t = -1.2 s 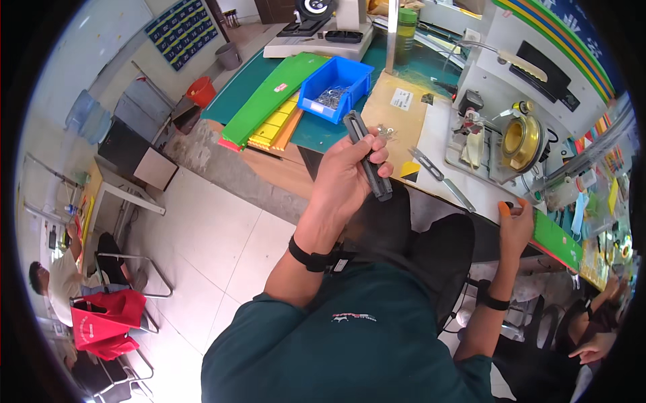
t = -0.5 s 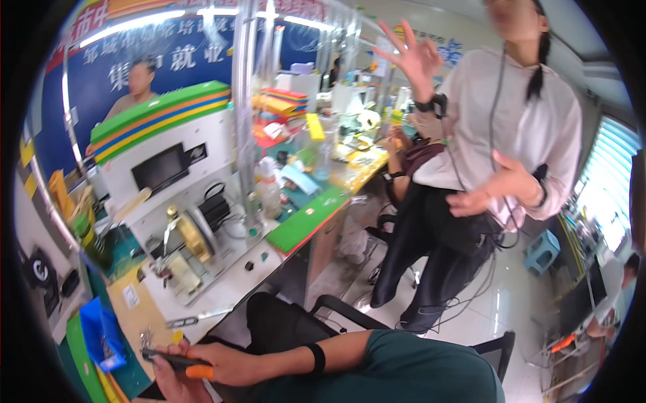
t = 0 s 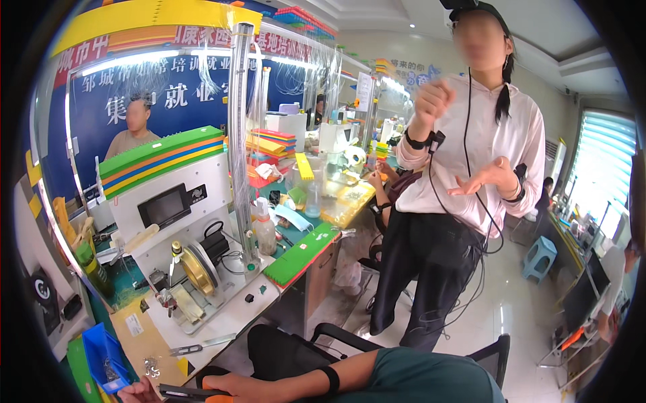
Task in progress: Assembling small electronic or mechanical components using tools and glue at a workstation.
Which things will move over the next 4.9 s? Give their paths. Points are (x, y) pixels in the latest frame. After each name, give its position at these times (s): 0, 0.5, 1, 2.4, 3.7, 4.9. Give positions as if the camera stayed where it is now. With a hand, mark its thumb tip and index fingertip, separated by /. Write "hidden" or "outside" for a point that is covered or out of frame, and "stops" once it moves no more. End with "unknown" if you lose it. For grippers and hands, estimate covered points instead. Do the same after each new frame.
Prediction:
black utility knife handle: (192, 393) (174, 375) (175, 388) (173, 393) (177, 393) (151, 391)
left hand: (135, 387)/(139, 368) (146, 389)/(136, 365) (178, 397)/(179, 373) (180, 402)/(178, 382) (147, 389)/(174, 383) (124, 387)/(138, 381)
right hand: outside/(204, 397) (193, 390)/(199, 385) (193, 402)/(184, 394) (186, 395)/(165, 385) outside (208, 393)/(215, 397)

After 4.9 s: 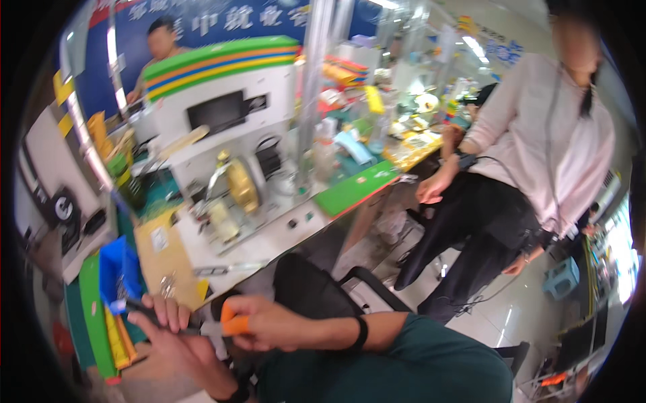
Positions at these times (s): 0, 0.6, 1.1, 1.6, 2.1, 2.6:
black utility knife handle: (159, 316) (189, 292) (187, 295) (185, 297) (191, 291) (169, 306)
gray metal knife blade: (210, 328) (223, 281) (224, 287) (220, 286) hidden hidden
small black blade slider: hidden (234, 276) (239, 278) (280, 235) (235, 273) hidden
left hand: (129, 312)/(147, 305) (211, 284)/(212, 283) (208, 288)/(208, 288) (206, 288)/(206, 288) (213, 285)/(211, 286) (180, 294)/(184, 296)
right hand: (223, 324)/(229, 330) (236, 277)/(238, 282) (245, 285)/(239, 280) (282, 237)/(281, 229) (229, 285)/(228, 277) (241, 248)/(239, 240)

